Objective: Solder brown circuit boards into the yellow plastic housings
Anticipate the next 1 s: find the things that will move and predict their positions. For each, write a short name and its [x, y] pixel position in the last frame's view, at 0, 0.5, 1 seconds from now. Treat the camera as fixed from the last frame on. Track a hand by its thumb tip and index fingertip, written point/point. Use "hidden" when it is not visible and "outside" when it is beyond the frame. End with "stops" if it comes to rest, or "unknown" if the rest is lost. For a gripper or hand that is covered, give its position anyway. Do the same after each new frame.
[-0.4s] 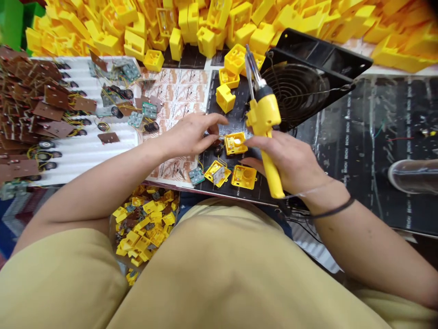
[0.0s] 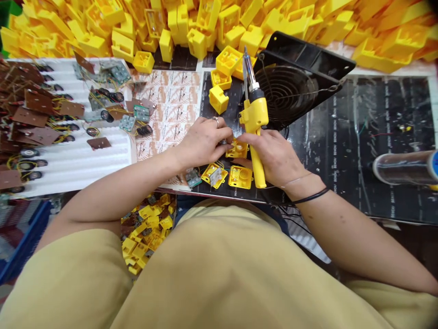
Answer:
yellow soldering gun: [255, 116] [270, 120] [312, 177]
left hand: [227, 145]/[227, 141] [229, 147]/[228, 149] [228, 149]/[227, 152]
right hand: [235, 156]/[237, 139] [247, 159]/[251, 146] [309, 197]/[324, 172]

